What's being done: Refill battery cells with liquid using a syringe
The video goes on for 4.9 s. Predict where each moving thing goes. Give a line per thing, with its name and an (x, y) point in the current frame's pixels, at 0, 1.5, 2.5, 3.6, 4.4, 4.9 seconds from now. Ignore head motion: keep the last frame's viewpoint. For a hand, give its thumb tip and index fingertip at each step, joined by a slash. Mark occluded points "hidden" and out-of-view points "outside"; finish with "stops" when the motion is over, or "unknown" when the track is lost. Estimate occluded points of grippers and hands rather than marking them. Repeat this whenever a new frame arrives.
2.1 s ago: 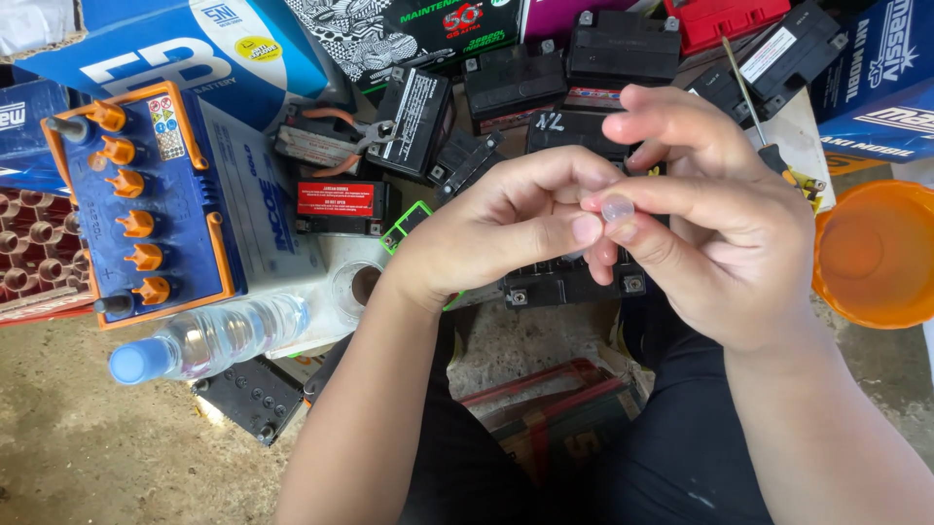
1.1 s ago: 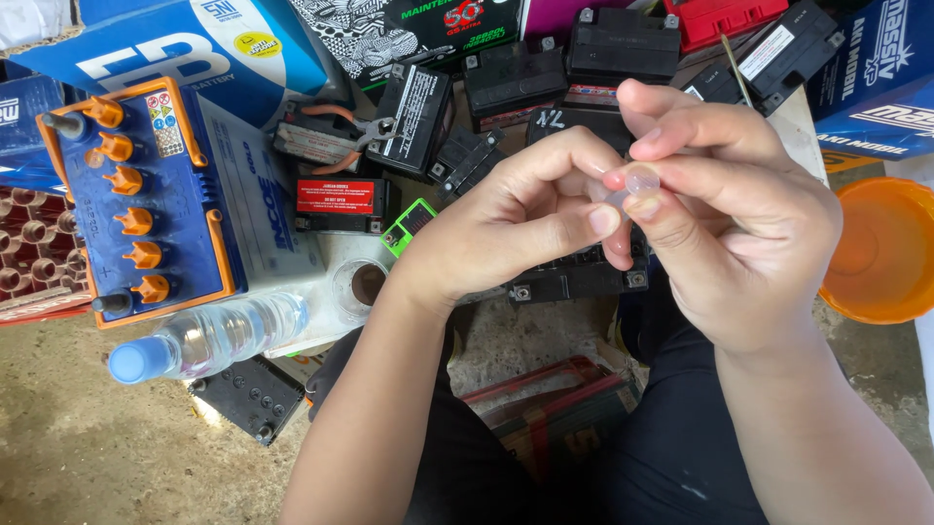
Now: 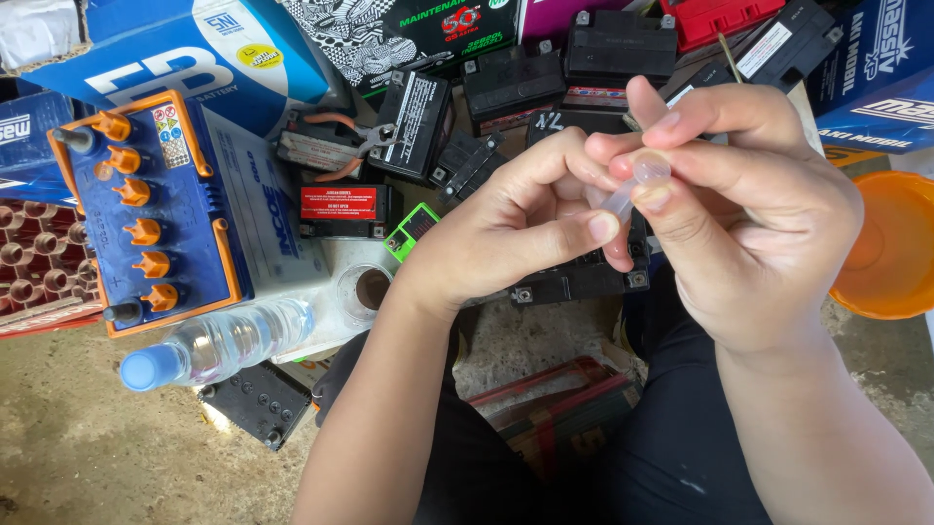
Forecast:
right hand: (644, 187)/(663, 154) (645, 176)/(663, 154) (662, 145)/(676, 117) (661, 140)/(673, 115) (657, 142)/(664, 123) (658, 150)/(670, 120)

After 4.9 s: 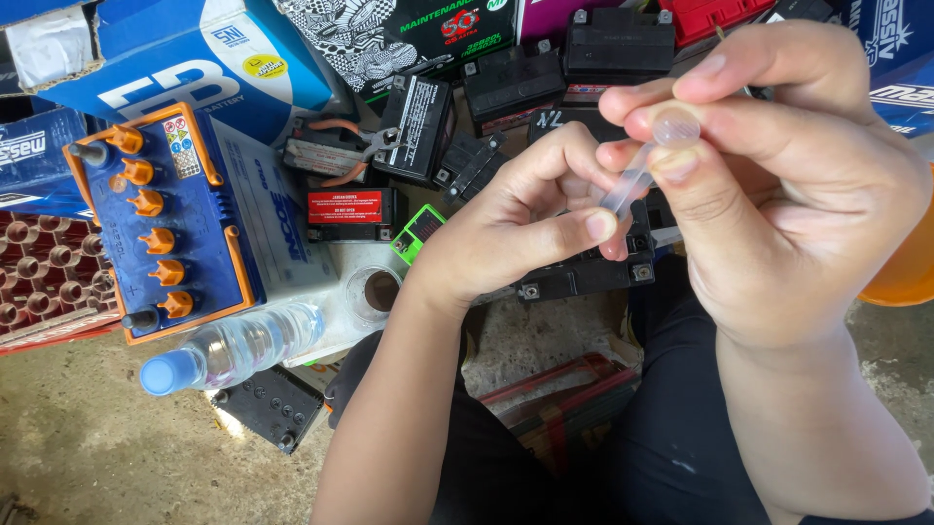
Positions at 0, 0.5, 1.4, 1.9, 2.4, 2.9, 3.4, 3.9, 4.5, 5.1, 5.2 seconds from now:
clear plastic syringe: (616, 203) (617, 202) (708, 311) (888, 455) (920, 403) (895, 383) (884, 351) (877, 332) (862, 323) (885, 323) (895, 324)
left hand: (604, 226)/(605, 198) (603, 227)/(607, 199) (687, 343)/(727, 270) (856, 484)/(921, 477) (865, 418)/outside (883, 381)/(881, 367) (883, 347)/(857, 334) (872, 330)/(844, 318) (831, 298)/(832, 290) (886, 312)/(874, 307) (919, 322)/(883, 311)
right hand: (650, 137)/(661, 106) (655, 131)/(659, 106) (743, 379)/(791, 270) outside/(884, 436) (763, 459)/(924, 398) (789, 423)/(895, 365) (808, 379)/(905, 332) (792, 360)/(877, 316) (799, 339)/(867, 307) (835, 331)/(877, 304) (835, 329)/(879, 304)

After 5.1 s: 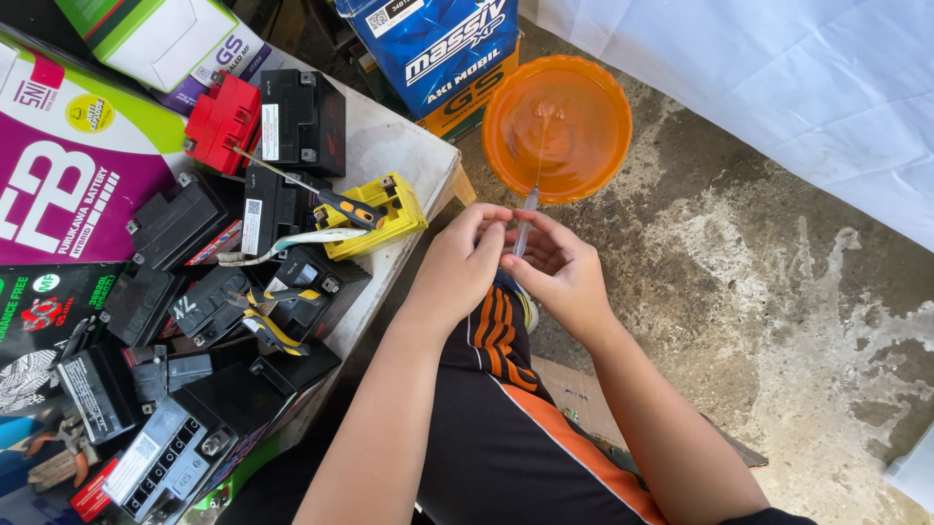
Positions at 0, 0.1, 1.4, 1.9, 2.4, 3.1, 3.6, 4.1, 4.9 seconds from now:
clear plastic syringe: (525, 226) (527, 223) (539, 220) (542, 218) (541, 215) (540, 212) (538, 214) (537, 213) (323, 301)
left hand: (500, 231)/(510, 220) (513, 226)/(515, 220) (546, 251)/(540, 207) (549, 250)/(540, 213) (547, 247)/(540, 214) (545, 246)/(541, 220) (546, 249)/(540, 226) (545, 248)/(538, 229) (120, 476)/(132, 438)
right hand: (505, 263)/(519, 210) (504, 261)/(520, 209) (527, 247)/(532, 207) (531, 247)/(533, 214) (531, 245)/(533, 216) (533, 243)/(532, 220) (533, 239)/(528, 224) (531, 238)/(527, 227) (342, 302)/(323, 257)

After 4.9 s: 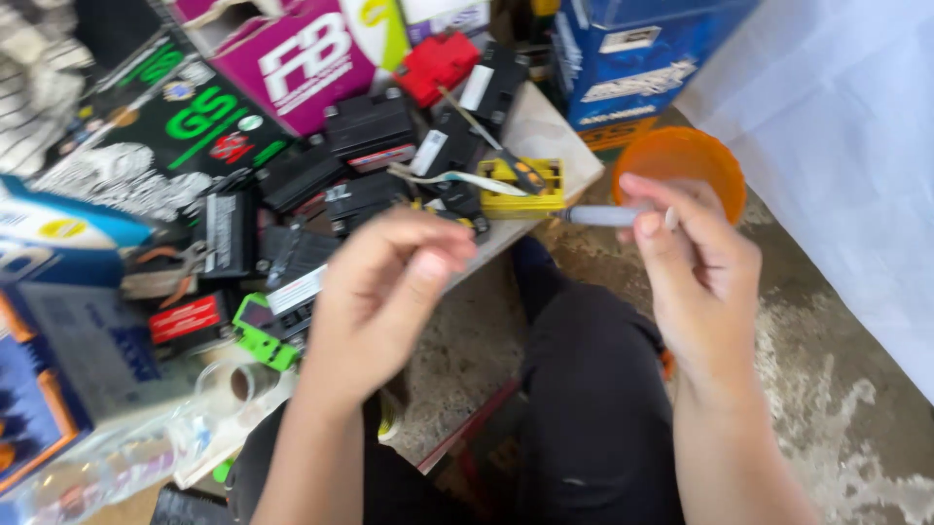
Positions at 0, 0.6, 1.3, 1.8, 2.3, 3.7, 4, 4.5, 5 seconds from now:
clear plastic syringe: (610, 216) (324, 230) (329, 258) (316, 267) (306, 281) (316, 276) (312, 271) stops
left hand: (442, 260)/(459, 239) (245, 201)/(257, 183) (253, 204)/(277, 187) (254, 210)/(281, 192) (270, 280)/(275, 222) (296, 281)/(331, 261) (284, 278)/(311, 261) (284, 273)/(306, 260) (288, 272)/(315, 256)
right hand: (637, 221)/(628, 184) (325, 193)/(309, 189) (330, 243)/(319, 235) (324, 270)/(303, 256) (311, 291)/(282, 275) (327, 274)/(313, 257) (331, 266)/(323, 248) stops

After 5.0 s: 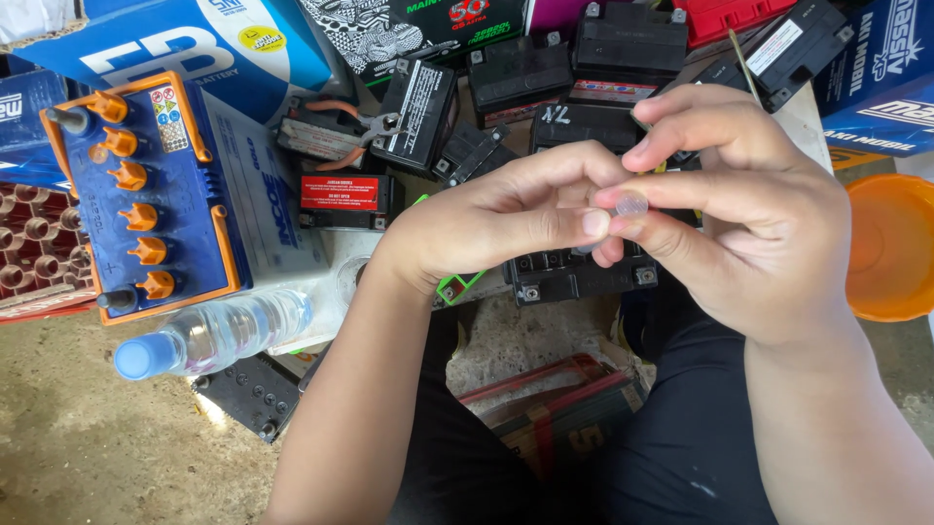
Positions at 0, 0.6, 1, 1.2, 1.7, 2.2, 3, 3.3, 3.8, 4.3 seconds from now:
clear plastic syringe: (609, 223) (613, 217) (613, 216) (618, 214) (616, 215) (620, 219) (628, 212) stops
left hand: (598, 223)/(625, 213) (602, 220)/(634, 208) (602, 222)/(617, 213) (604, 223)/(624, 212) (602, 225)/(617, 213) (602, 231)/(640, 186) (610, 228)/(623, 214) (609, 226)/(629, 209) (609, 227)/(621, 216) (609, 229)/(617, 217)
right hand: (610, 218)/(626, 195) (612, 213)/(625, 189) (615, 213)/(632, 189) (617, 212)/(639, 185) (618, 203)/(630, 181) (614, 212)/(611, 194) (626, 196)/(626, 183) (631, 191)/(633, 177) (635, 182)/(639, 167) (634, 179)/(644, 164)

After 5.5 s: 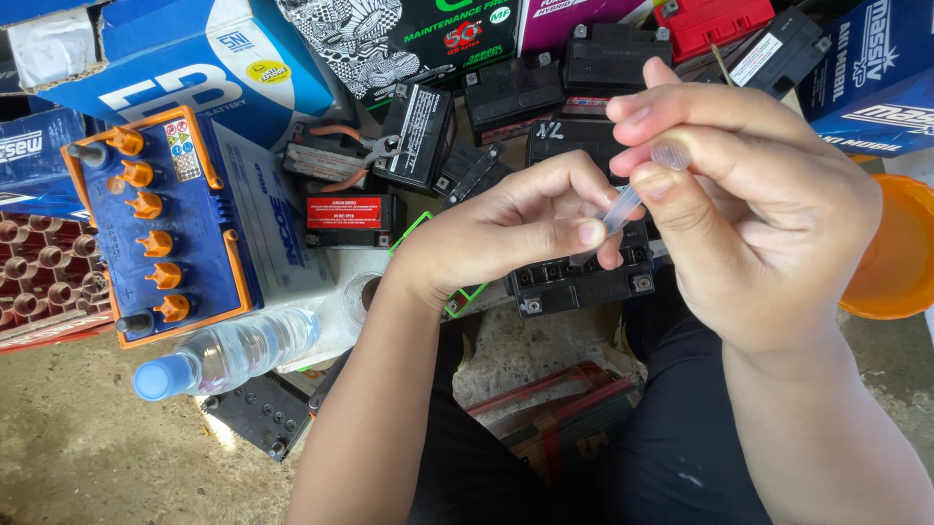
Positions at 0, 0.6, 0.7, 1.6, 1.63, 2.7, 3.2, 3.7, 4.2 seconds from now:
clear plastic syringe: (616, 216) (614, 217) (614, 217) (610, 216) (610, 216) (620, 219) (618, 220) (617, 218) (625, 234)
left hand: (594, 236)/(604, 221) (594, 235)/(606, 222) (594, 237)/(607, 220) (590, 234)/(599, 220) (590, 234)/(600, 220) (595, 239)/(611, 222) (594, 239)/(610, 223) (594, 239)/(611, 222) (602, 254)/(623, 233)
right hand: (631, 168)/(637, 144) (632, 167)/(635, 149) (629, 171)/(637, 149) (625, 167)/(631, 143) (626, 167)/(632, 143) (635, 170)/(647, 156) (637, 168)/(650, 157) (630, 166)/(642, 152) (642, 207)/(648, 173)

